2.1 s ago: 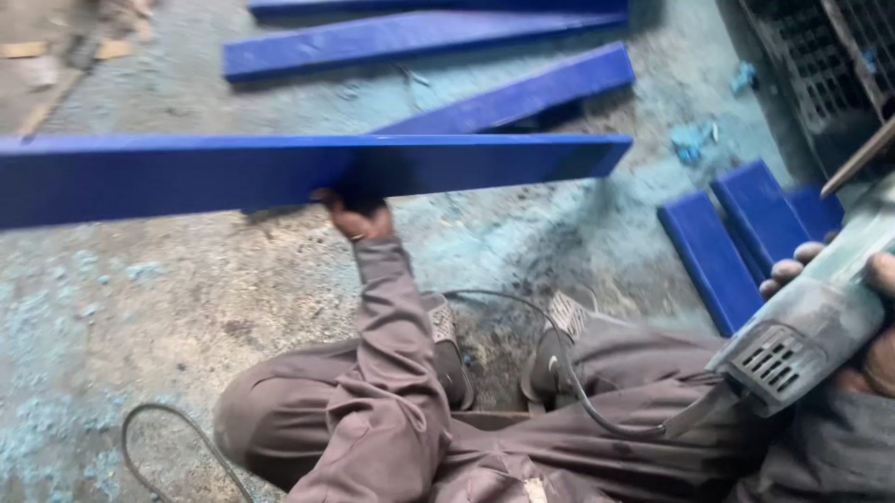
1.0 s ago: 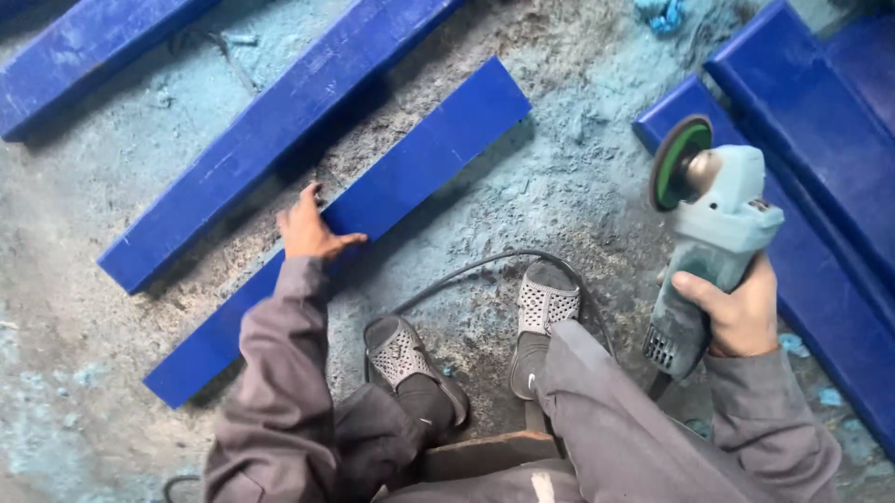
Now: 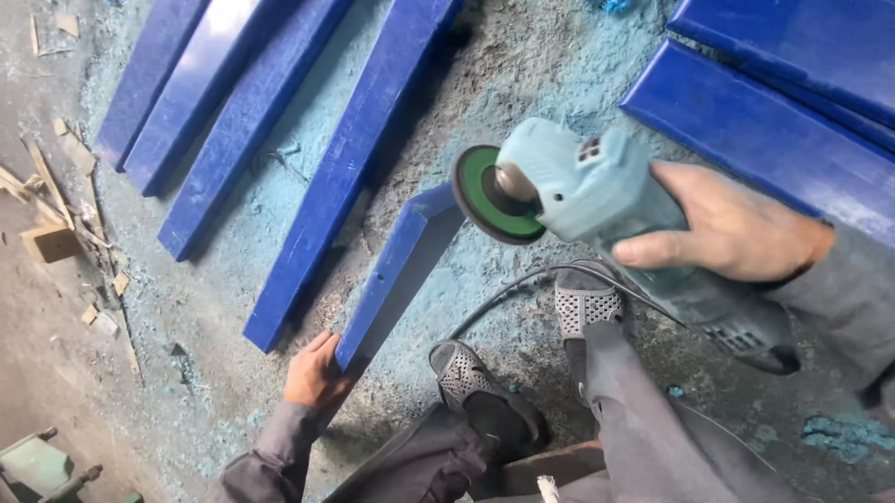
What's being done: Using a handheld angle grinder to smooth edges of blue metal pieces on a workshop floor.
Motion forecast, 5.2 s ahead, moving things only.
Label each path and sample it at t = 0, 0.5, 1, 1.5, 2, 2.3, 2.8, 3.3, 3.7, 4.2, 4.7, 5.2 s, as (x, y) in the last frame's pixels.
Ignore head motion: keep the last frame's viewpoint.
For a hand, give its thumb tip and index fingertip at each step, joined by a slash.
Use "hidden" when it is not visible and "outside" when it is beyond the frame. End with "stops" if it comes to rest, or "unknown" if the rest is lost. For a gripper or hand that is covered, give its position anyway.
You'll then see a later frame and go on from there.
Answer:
teal angle grinder with green disc: (629, 224) (598, 205) (649, 215) (489, 246) (373, 285) (421, 194) (419, 200) (438, 145) (485, 75) (465, 99) (484, 47) (562, 2)
long tapered blue metal piece: (392, 279) (406, 303) (401, 266) (384, 272) (382, 269) (376, 269) (379, 267) (374, 278) (384, 266) (385, 263) (385, 260) (378, 220)
left hand: (364, 362)/(345, 353) (371, 373)/(349, 364) (401, 284)/(386, 275) (383, 302)/(362, 288) (383, 306)/(360, 293) (375, 303)/(358, 294) (381, 303)/(362, 292) (377, 307)/(358, 298) (382, 305)/(363, 291) (386, 302)/(369, 286) (382, 298)/(366, 283) (383, 251)/(362, 241)
right hand: (626, 257)/(594, 195) (594, 224)/(568, 189) (629, 255)/(622, 189) (482, 284)/(489, 212) (386, 311)/(372, 261) (427, 230)/(430, 169) (422, 235)/(423, 178) (434, 183)/(442, 115) (464, 121)/(493, 31) (460, 148)/(476, 68) (472, 96)/(497, 3) (525, 55)/outside

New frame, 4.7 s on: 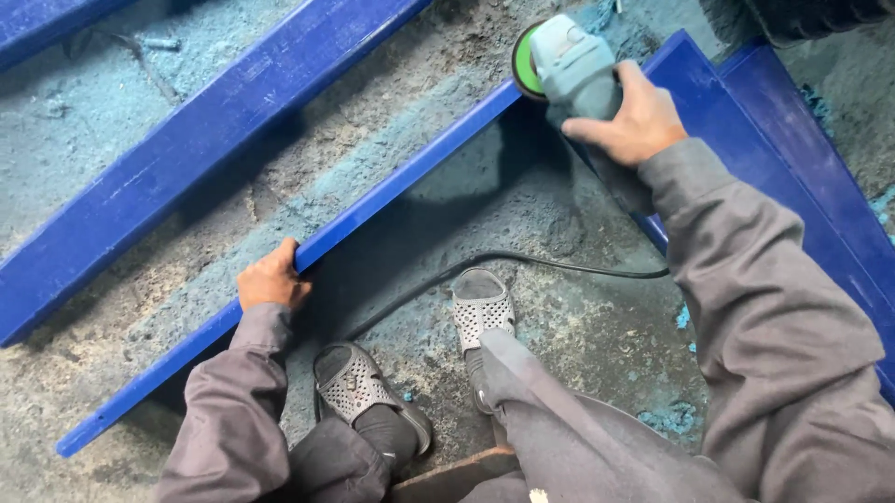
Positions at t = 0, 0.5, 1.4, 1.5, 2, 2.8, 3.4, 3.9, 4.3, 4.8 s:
teal angle grinder with green disc: (590, 101) (696, 108) (439, 194) (391, 226) (297, 317) (298, 266) (494, 110) (375, 222) (536, 100) (378, 203)
long tapered blue metal piece: (329, 238) (356, 191) (381, 162) (342, 195) (358, 205) (351, 160) (377, 137) (380, 133) (387, 131) (317, 199)
left hand: (305, 280)/(294, 256) (344, 226)/(324, 205) (179, 361)/(166, 337) (191, 355)/(172, 332) (212, 345)/(201, 332) (185, 344)/(167, 328) (189, 352)/(172, 347) (191, 354)/(178, 348) (202, 349)/(187, 351) (191, 347)/(167, 330)
right hand: (566, 129)/(608, 77) (660, 125)/(713, 83) (427, 226)/(454, 171) (386, 259)/(403, 207) (307, 349)/(295, 290) (306, 305)/(307, 246) (474, 149)/(501, 89) (372, 260)/(383, 198) (514, 135)/(546, 76) (373, 235)/(379, 175)

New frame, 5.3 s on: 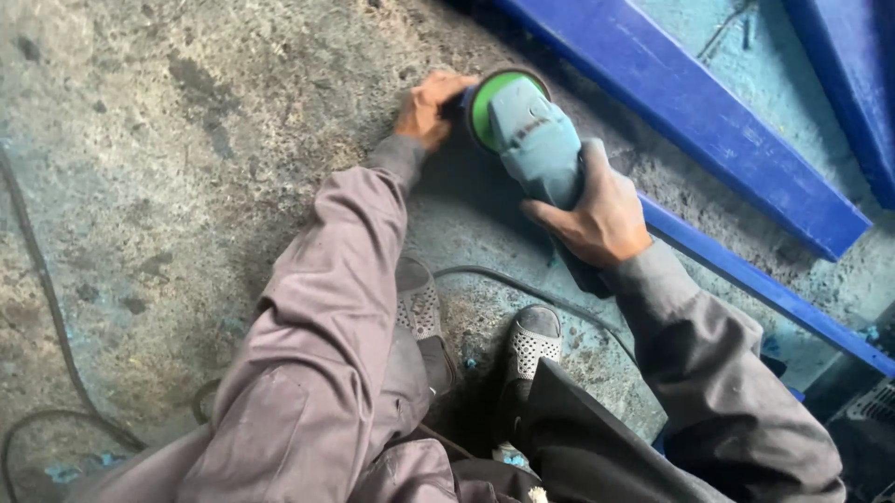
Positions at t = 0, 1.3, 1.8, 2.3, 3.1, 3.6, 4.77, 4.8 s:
teal angle grinder with green disc: (552, 175) (659, 277) (580, 215) (718, 336) outside outside (715, 435) (717, 430)
long tapered blue metal piece: (671, 229) (689, 218) (670, 202) (746, 205) (732, 272) (736, 352) (767, 450) (767, 450)
long tapered blue metal piece: (657, 87) (657, 87) (657, 87) (657, 87) (657, 87) (657, 87) (644, 19) (643, 23)
left hand: (450, 114)/(475, 80) (445, 109)/(469, 73) (434, 110)/(451, 75) (460, 95)/(469, 56) (604, 209)/(637, 181) (656, 234)/(719, 237) (633, 52)/outside (633, 61)/outside
right hand: (530, 208)/(578, 158) (627, 280)/(670, 247) (552, 236)/(601, 190) (695, 333)/(726, 328) outside/(692, 485) outside (727, 445)/(701, 415) (731, 439)/(704, 410)

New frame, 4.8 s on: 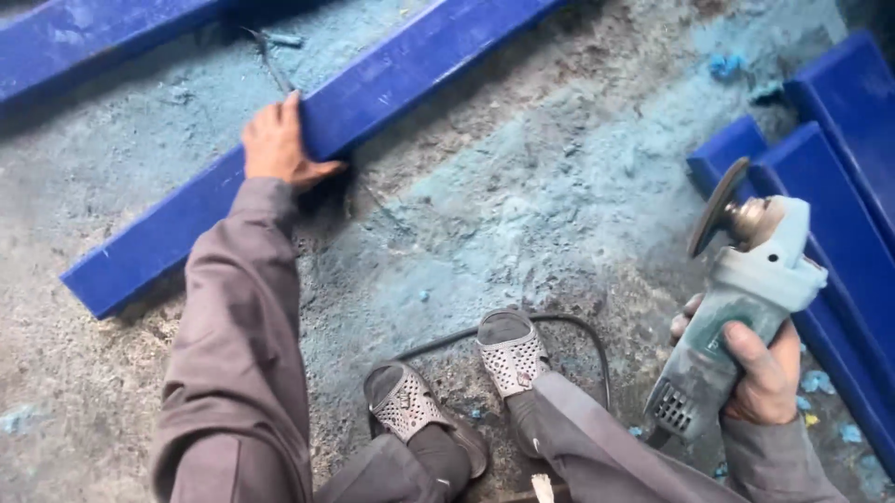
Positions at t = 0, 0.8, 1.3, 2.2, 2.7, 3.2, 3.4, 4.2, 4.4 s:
teal angle grinder with green disc: (736, 310) (659, 305) (624, 308) (582, 301) (592, 303) (593, 296) (629, 291) (611, 256) (536, 243)
long tapered blue metal piece: (336, 115) (298, 293) (350, 300) (343, 328) (351, 323) (364, 320) (371, 290) (339, 268) (352, 276)
left hand: (337, 170)/(290, 91) (375, 300)/(326, 231) (336, 353)/(348, 269) (320, 389)/(356, 303) (321, 389)/(358, 304) (336, 383)/(372, 306) (388, 313)/(412, 251) (344, 290)/(325, 262) (341, 305)/(327, 280)
right hand: (734, 325)/(721, 284) (653, 315)/(650, 276) (616, 334)/(604, 280) (581, 321)/(548, 267) (587, 320)/(560, 267) (585, 311)/(568, 261) (619, 303)/(610, 264) (594, 277)/(611, 234) (513, 276)/(548, 220)

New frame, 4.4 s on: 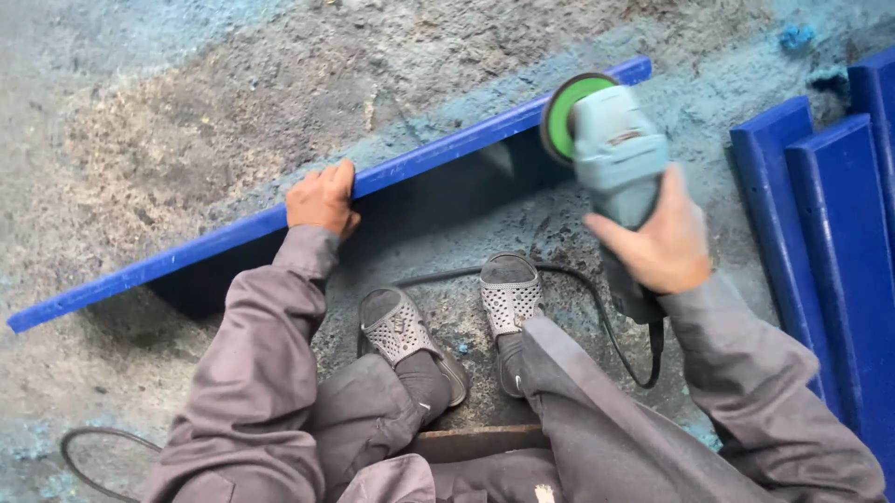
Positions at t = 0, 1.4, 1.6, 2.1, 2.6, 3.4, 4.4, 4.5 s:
teal angle grinder with green disc: (624, 189) (494, 188) (668, 145) (491, 184) (772, 109) (800, 192) (706, 70) (655, 110)
long tapered blue metal piece: (357, 184) (365, 178) (366, 180) (374, 170) (376, 172) (352, 179) (429, 117) (467, 108)
left hand: (352, 213)/(344, 181) (366, 208)/(355, 178) (367, 209)/(357, 180) (369, 205)/(360, 176) (371, 204)/(361, 173) (332, 215)/(329, 177) (287, 224)/(276, 204) (298, 228)/(283, 205)
right hand: (589, 219)/(641, 167) (483, 223)/(518, 169) (626, 173)/(690, 130) (486, 221)/(519, 162) (725, 123)/(806, 92) (761, 196)/(818, 162) (665, 100)/(742, 51) (616, 138)/(683, 84)

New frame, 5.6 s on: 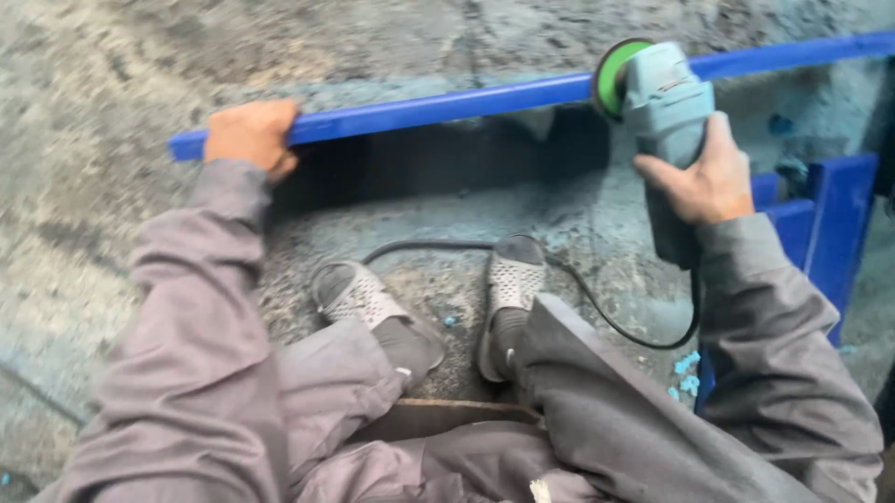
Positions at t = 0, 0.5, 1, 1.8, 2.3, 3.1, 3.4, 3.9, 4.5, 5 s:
teal angle grinder with green disc: (671, 140) (801, 136) (487, 165) (824, 158) outside (464, 241) (403, 237) (383, 234) (323, 232) (379, 231)
long tapered blue metal piece: (545, 92) (535, 95) (533, 95) (551, 95) (588, 140) (537, 139) (526, 146) (516, 141) (517, 143) (494, 148)
left hand: (292, 154)/(288, 122) (282, 151)/(287, 118) (261, 136)/(261, 112) (218, 155)/(214, 102) (146, 148)/(126, 76) (250, 188)/(242, 149) (258, 190)/(250, 154) (267, 184)/(252, 148) (265, 162)/(266, 142) (241, 182)/(229, 145)
right hand: (638, 161)/(692, 128) (765, 144)/(819, 128) (469, 196)/(515, 146) (788, 167)/(864, 155) outside (438, 260)/(484, 223) (380, 264)/(419, 220) (363, 263)/(393, 207) (316, 269)/(341, 211) (359, 261)/(390, 207)

